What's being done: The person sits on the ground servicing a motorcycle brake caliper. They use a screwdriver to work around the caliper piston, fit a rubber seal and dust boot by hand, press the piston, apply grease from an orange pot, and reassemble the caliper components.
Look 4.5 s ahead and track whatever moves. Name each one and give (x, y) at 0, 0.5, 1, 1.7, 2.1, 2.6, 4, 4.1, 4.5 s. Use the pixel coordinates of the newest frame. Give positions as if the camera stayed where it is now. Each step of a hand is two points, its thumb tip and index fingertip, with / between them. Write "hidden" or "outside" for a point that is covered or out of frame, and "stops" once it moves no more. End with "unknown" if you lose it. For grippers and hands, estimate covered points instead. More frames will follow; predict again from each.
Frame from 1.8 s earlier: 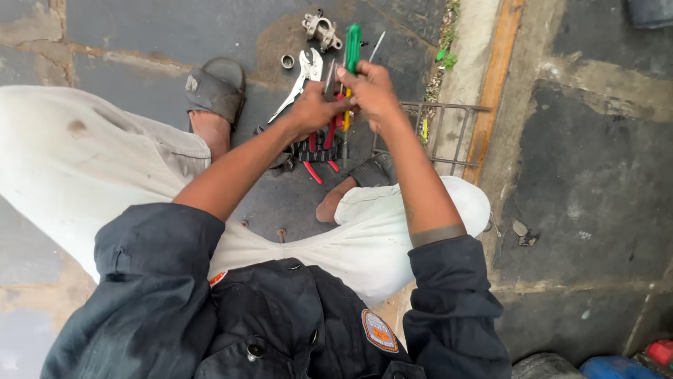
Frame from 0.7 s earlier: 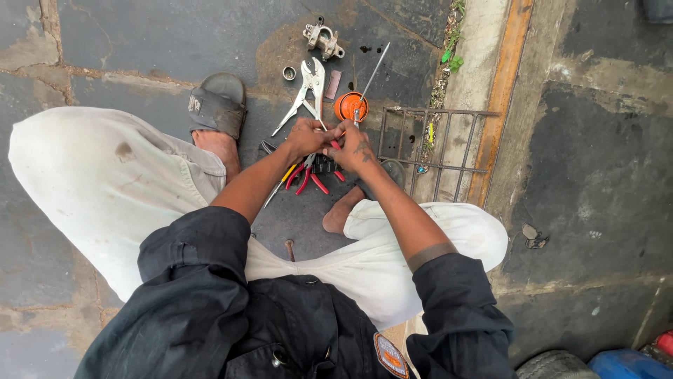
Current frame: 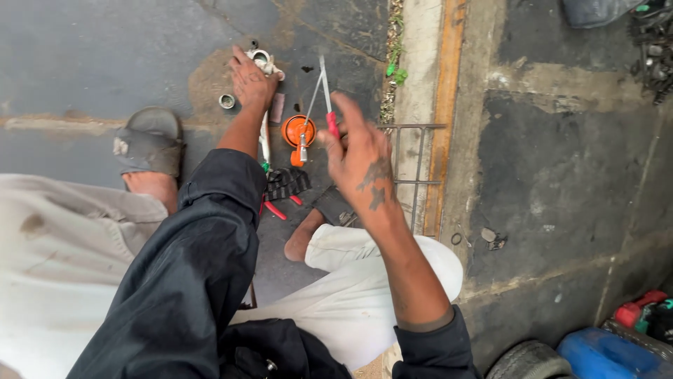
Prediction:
metal brake caliper: (263, 63) (296, 18) outside (363, 207) (324, 202) (329, 186) (243, 80) (241, 87) (247, 90)
small red-handled screwdriver: (329, 107) (408, 126) (475, 236) (399, 181) (382, 191) (386, 184) (381, 141) (378, 145) (367, 139)
left hand: (282, 79)/(235, 47) (299, 35)/(281, 4) (381, 270)/(494, 183) (350, 105)/(379, 80) (354, 95)/(366, 66) (332, 106)/(361, 43) outside outside (252, 8)/outside
right hand: (323, 136)/(337, 95) (398, 126)/(396, 114) (544, 231)/(461, 176) (434, 158)/(401, 131) (390, 164)/(393, 121) (397, 152)/(393, 119) (373, 151)/(397, 142) (368, 156)/(395, 144) (363, 149)/(392, 133)

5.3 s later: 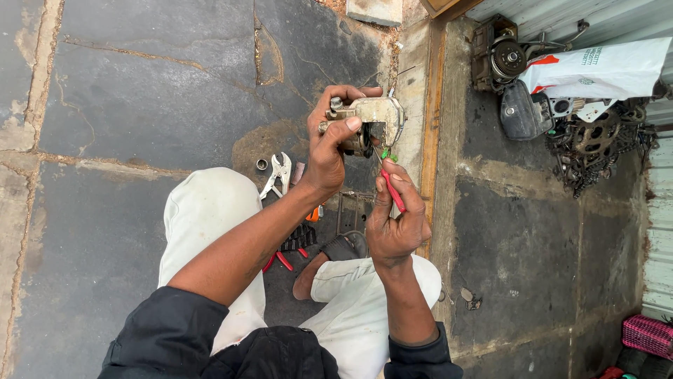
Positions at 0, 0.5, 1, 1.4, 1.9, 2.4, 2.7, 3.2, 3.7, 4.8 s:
metal brake caliper: (363, 123) (369, 128) (361, 124) (363, 126) (362, 130) (365, 133) (362, 132) (367, 141) (358, 138) (252, 194)
small red-handled screwdriver: (386, 176) (388, 178) (423, 172) (414, 176) (428, 172) (420, 167) (411, 167) hidden hidden (527, 168)
black rubber seal ring: hidden hidden hidden hidden hidden hidden hidden (364, 150) (376, 163) (436, 187)
left hand: (351, 119)/(362, 99) (355, 134)/(362, 106) (330, 114)/(348, 98) (338, 126)/(351, 102) (324, 109)/(350, 100) (324, 101)/(356, 97) (320, 97)/(353, 98) (332, 97)/(360, 112) (322, 94)/(362, 110) (235, 176)/(234, 189)
right hand: (380, 180)/(394, 176) (367, 181)/(377, 178) (386, 175)/(398, 173) (379, 176)/(388, 176) (400, 165)/(410, 162) (405, 160)/(405, 155) (402, 160)/(400, 155) (377, 167)/(371, 168) (390, 170)/(383, 165) (441, 196)/(426, 194)

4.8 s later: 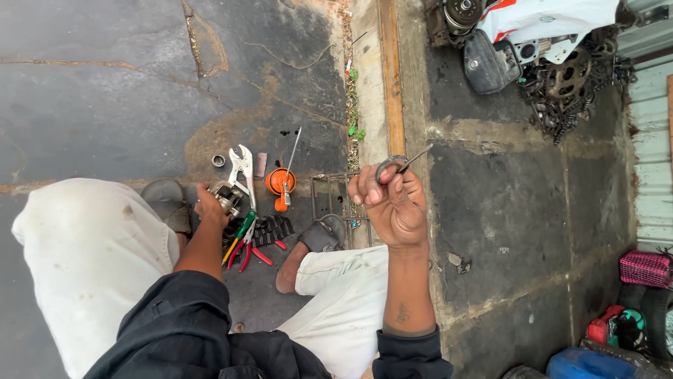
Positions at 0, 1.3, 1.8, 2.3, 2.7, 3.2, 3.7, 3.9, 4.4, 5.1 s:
metal brake caliper: (226, 199) (237, 226) (237, 226) (237, 226) hidden hidden hidden hidden hidden hidden
small red-handled screwdriver: (412, 160) (481, 194) (487, 201) (447, 293) (451, 295) (448, 304) stops
black rubber seal ring: (392, 171) (387, 165) (357, 134) (353, 184) (373, 195) (374, 182) (365, 153) (366, 157) (373, 166) (373, 168)
black rubber seal ring: (433, 269) (433, 269) (433, 269) (433, 269) (435, 250) (439, 227) (387, 178) (381, 174) stops
left hand: (205, 183)/(209, 196) (371, 173)/(387, 166) (345, 141)/(356, 138) (343, 188)/(358, 168) (358, 192)/(377, 178) (359, 178)/(377, 175) (346, 155)/(359, 146) (347, 160)/(361, 150) (354, 168)/(369, 162) (356, 172)/(372, 164)
right hand: (399, 180)/(382, 180) (395, 183)/(379, 170) (394, 178)/(396, 161) (425, 290)/(429, 286) (425, 257)/(432, 254) (437, 225)/(440, 225) (386, 173)/(392, 158) (381, 170)/(389, 159) (384, 169)/(391, 164) (385, 171)/(389, 168)

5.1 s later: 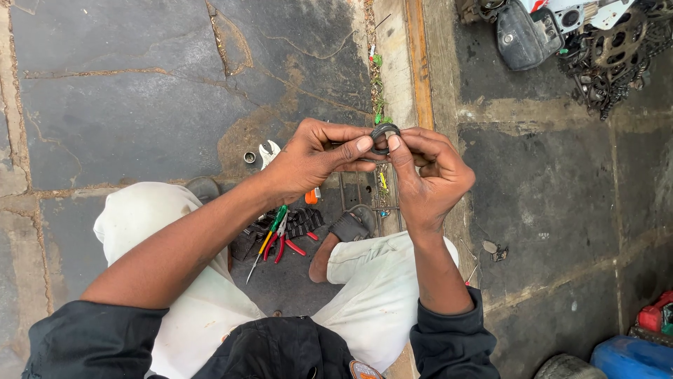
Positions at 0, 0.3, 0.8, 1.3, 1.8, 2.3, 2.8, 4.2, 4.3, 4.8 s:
black rubber seal ring: (387, 141) (386, 142) (388, 147) (387, 144) (384, 144) (384, 141) (375, 134) (381, 138) (380, 138) (386, 136)
left hand: (365, 142)/(383, 134) (366, 143)/(384, 138) (365, 143)/(384, 145) (369, 150)/(385, 136) (368, 148)/(384, 134) (364, 143)/(375, 121) (362, 140)/(366, 104) (359, 133)/(380, 107) (360, 135)/(380, 106) (352, 135)/(379, 111)
right hand: (396, 140)/(401, 136) (396, 140)/(402, 140) (407, 153)/(409, 129) (401, 151)/(407, 133) (399, 152)/(405, 135) (393, 152)/(412, 136) (378, 150)/(391, 136) (366, 160)/(375, 144) (367, 160)/(376, 145) (373, 157)/(383, 142)

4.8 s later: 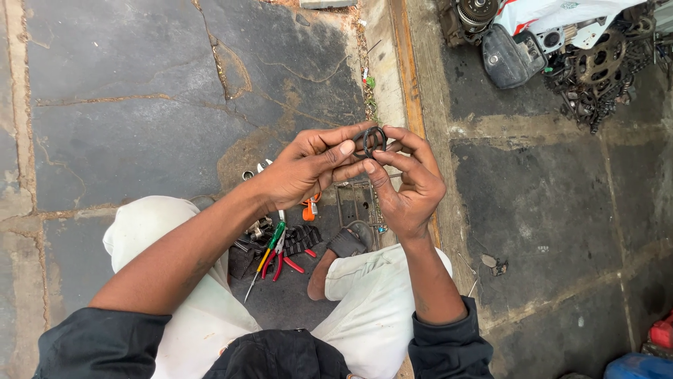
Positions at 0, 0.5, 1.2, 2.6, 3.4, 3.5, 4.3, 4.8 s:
black rubber seal ring: (373, 140) (360, 145) (366, 146) (368, 148) (367, 148) (367, 148) (362, 141) (363, 141)
left hand: (347, 145)/(372, 124) (342, 133)/(355, 134) (344, 146)/(360, 140) (344, 149)/(361, 143) (345, 149)/(361, 144) (345, 148)/(361, 144) (345, 144)/(360, 138) (343, 143)/(359, 137)
right hand: (367, 165)/(376, 151) (355, 168)/(364, 160) (360, 168)/(368, 160) (357, 170)/(366, 161) (356, 170)/(366, 159) (356, 169)/(367, 159) (400, 155)/(390, 148) (399, 154)/(387, 149)

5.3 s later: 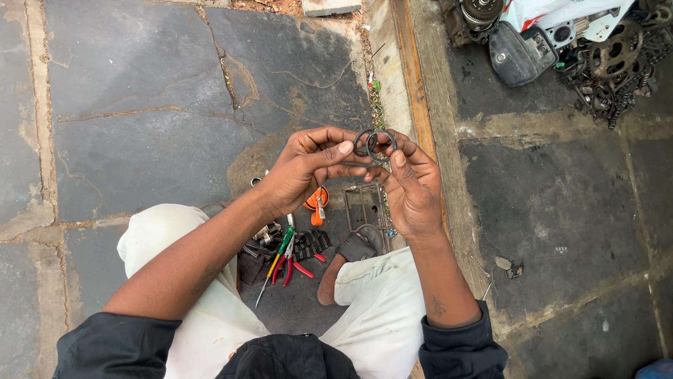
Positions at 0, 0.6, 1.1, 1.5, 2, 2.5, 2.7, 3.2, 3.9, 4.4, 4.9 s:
black rubber seal ring: (365, 143) (367, 144) (369, 148) (371, 148) (369, 145) (366, 141) (359, 142) (359, 140) (389, 179) (408, 183) (379, 190)
black rubber seal ring: (382, 145) (382, 149) (373, 150) (374, 150) (373, 147) (369, 142) (360, 144) (360, 142) (403, 200) (410, 181) (448, 255)
left hand: (346, 145)/(361, 141) (348, 146)/(363, 141) (350, 151)/(365, 148) (353, 153)/(366, 149) (354, 148)/(366, 144) (350, 141)/(357, 122) (347, 139)/(356, 126) (350, 144)/(354, 135) (382, 171)/(383, 167) (401, 186)/(404, 180) (375, 187)/(375, 179)
right hand: (398, 155)/(383, 145) (390, 163)/(383, 155) (358, 171)/(368, 163) (357, 170)/(367, 161) (363, 165)/(371, 157) (376, 155)/(370, 144) (374, 150)/(367, 141) (375, 143)/(371, 134) (409, 205)/(406, 196) (412, 191)/(412, 185) (449, 258)/(454, 262)

